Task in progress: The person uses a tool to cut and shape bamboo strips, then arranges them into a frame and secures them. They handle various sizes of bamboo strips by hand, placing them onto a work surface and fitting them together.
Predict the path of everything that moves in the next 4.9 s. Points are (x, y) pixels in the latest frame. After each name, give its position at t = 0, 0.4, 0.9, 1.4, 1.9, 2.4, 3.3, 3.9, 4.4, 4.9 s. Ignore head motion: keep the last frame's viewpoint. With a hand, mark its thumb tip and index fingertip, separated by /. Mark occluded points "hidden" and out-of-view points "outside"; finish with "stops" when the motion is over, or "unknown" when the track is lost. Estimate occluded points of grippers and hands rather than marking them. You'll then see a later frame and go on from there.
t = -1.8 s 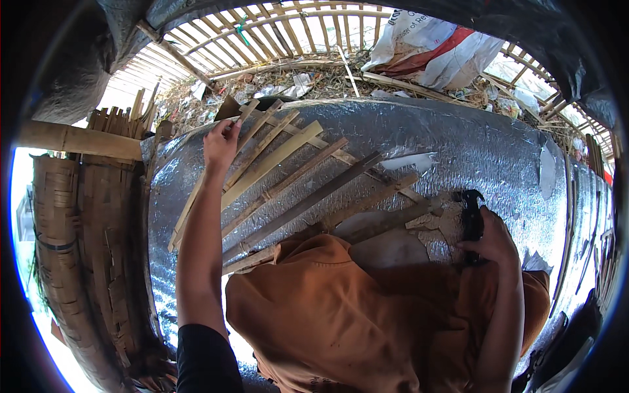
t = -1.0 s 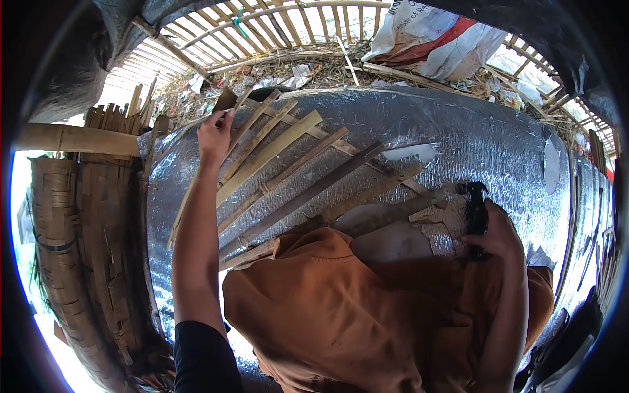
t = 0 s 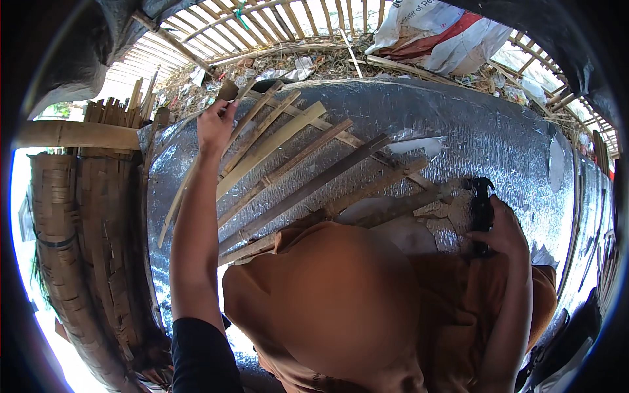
black claw hammer: (482, 211) (481, 212) (482, 211) (483, 211) (483, 210) (483, 211) (485, 211) (485, 211) (485, 210) (508, 195)
pale bamboo strip: (191, 171) (192, 171) (235, 100) (235, 97) (233, 98) (235, 94) (240, 95) (239, 94) (192, 183) (203, 170)
right hand: (469, 238)/(492, 197) (469, 237)/(493, 196) (472, 238)/(491, 202) (474, 237)/(494, 200) (473, 237)/(493, 200) (475, 237)/(495, 200) (477, 236)/(497, 198) (477, 237)/(495, 201) (481, 236)/(495, 204) (501, 204)/(505, 196)

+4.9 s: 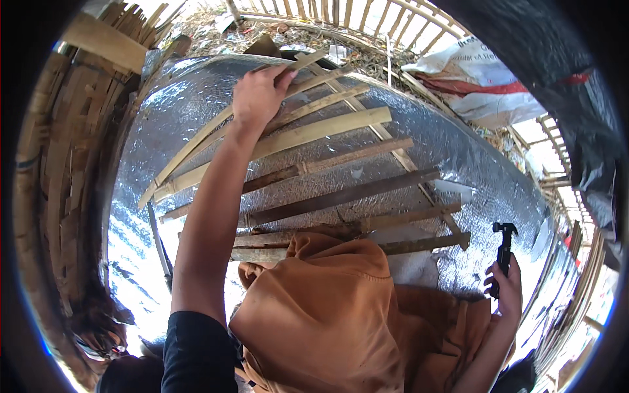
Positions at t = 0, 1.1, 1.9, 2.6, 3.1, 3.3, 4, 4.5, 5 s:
black claw hammer: (503, 253) (340, 43) (338, 51) (338, 51) (335, 44) (333, 48) (415, 86) (530, 266) (519, 258)
pale bamboo strip: (214, 124) (216, 125) (217, 124) (216, 126) (216, 127) (218, 130) (217, 131) (208, 135) (208, 135)
left hand: (293, 72)/(283, 67) (293, 74)/(286, 71) (294, 75)/(286, 72) (293, 76)/(287, 71) (293, 76)/(288, 72) (295, 75)/(288, 73) (295, 77)/(289, 76) (314, 95)/(284, 56) (226, 273)/(238, 244)
right hand: (496, 259)/(499, 253) (345, 61)/(356, 48) (345, 60)/(355, 54) (347, 61)/(357, 57) (344, 60)/(352, 51) (341, 58)/(349, 50) (425, 103)/(426, 81) (532, 271)/(525, 273) (524, 259)/(516, 263)

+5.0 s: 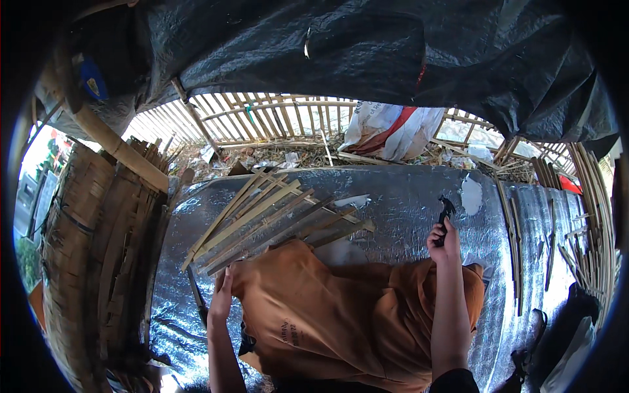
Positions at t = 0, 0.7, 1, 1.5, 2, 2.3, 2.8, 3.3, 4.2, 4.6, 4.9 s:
black claw hammer: (443, 218) (457, 223) (457, 221) (454, 222) (446, 218) (418, 227) (386, 213) (375, 217) (435, 238) (435, 243) (433, 247)
bamboo slat frame: (280, 218) (280, 218) (280, 218) (280, 218) (280, 218) (280, 218) (283, 219) (274, 217) (324, 213) stops
left hand: (232, 267)/(239, 263) (239, 280)/(238, 278) (239, 279)/(237, 277) (239, 279)/(238, 277) (237, 280)/(238, 277) (224, 261)/(237, 261) unknown
right hand: (448, 216)/(443, 223) (462, 218)/(457, 220) (462, 218)/(458, 220) (459, 219)/(455, 222) (446, 214)/(442, 214) (406, 229)/(409, 234) (375, 229)/(382, 222) (365, 227)/(372, 225) (421, 229)/(421, 227) (424, 234)/(426, 235) (421, 237)/(423, 240)

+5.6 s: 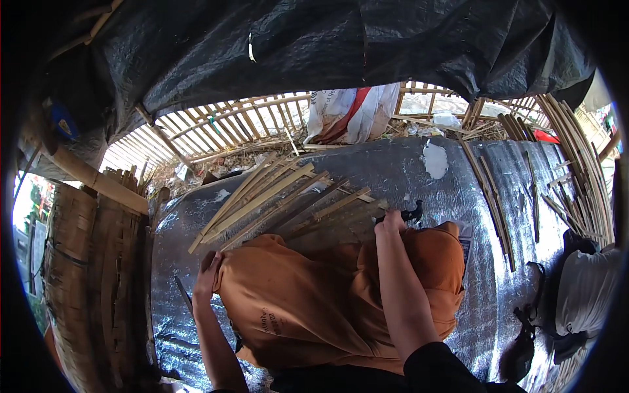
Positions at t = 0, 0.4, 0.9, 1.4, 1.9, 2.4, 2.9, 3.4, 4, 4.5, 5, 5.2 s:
black claw hammer: (405, 215) (398, 216) (396, 214) (413, 152) (413, 200) (414, 207) stops
long narrow bamboo strip: hidden hidden hidden (481, 178) (481, 178) (481, 178) (481, 178) (480, 177) (477, 179) (462, 135) (388, 87) (340, 114)
left hand: (215, 252)/(222, 255) (206, 246)/(205, 251) (241, 240)/(239, 236) (252, 243)/(249, 239) (252, 242)/(248, 240) (251, 243)/(247, 239) (250, 244)/(246, 241) (248, 246)/(244, 242) (251, 246)/(246, 242) (256, 244)/(251, 242) (324, 231)/(316, 211) (331, 219)/(329, 209)
right hand: (393, 207)/(396, 209) (387, 207)/(390, 209) (381, 205)/(387, 205) (407, 161)/(416, 165) (413, 217)/(415, 217) (469, 201)/(473, 202) (491, 230)/(494, 231) (486, 225)/(490, 225) (483, 226)/(488, 226) (469, 185)/(462, 189) (411, 147)/(406, 153) (382, 166)/(384, 166)

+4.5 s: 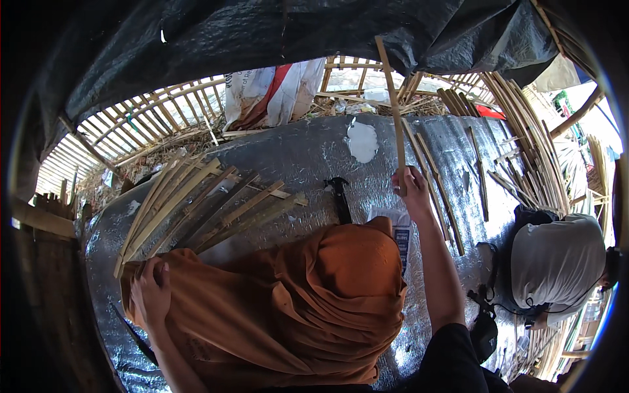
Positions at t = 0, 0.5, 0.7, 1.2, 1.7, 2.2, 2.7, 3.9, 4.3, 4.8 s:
bamboo slat frame: (211, 206) (211, 206) (211, 206) (200, 210) (201, 212) (200, 214) (195, 215) (194, 212) stops
long narrow bamboo strip: (396, 113) (297, 58) (238, 98) (189, 153) (193, 163) (194, 166) (196, 170) (222, 179) (224, 178) (216, 178)
left hand: (164, 265)/(159, 262) (227, 245)/(216, 221) (239, 226)/(236, 213) (257, 244)/(251, 228) (258, 245)/(251, 232) (258, 246)/(252, 232) (256, 244)/(249, 231) (262, 235)/(249, 234) (260, 238)/(248, 235) (258, 242)/(250, 235)
right hand: (406, 170)/(397, 174) (331, 129)/(326, 136) (297, 154)/(301, 153) (274, 180)/(275, 173) (281, 183)/(281, 175) (282, 186)/(284, 181) (286, 189)/(286, 182) (288, 189)/(290, 182) (289, 187)/(290, 179) (288, 194)/(286, 183)

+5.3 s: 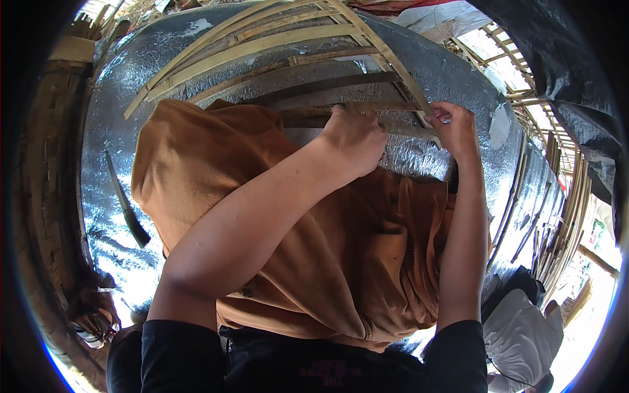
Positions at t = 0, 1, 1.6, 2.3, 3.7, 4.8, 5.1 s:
long narrow bamboo strip: (388, 54) (390, 54) (391, 54) (375, 37) stops
left hand: (373, 154)/(364, 138) (373, 155)/(363, 138) (367, 137)/(379, 109) (362, 146)/(368, 118) stops

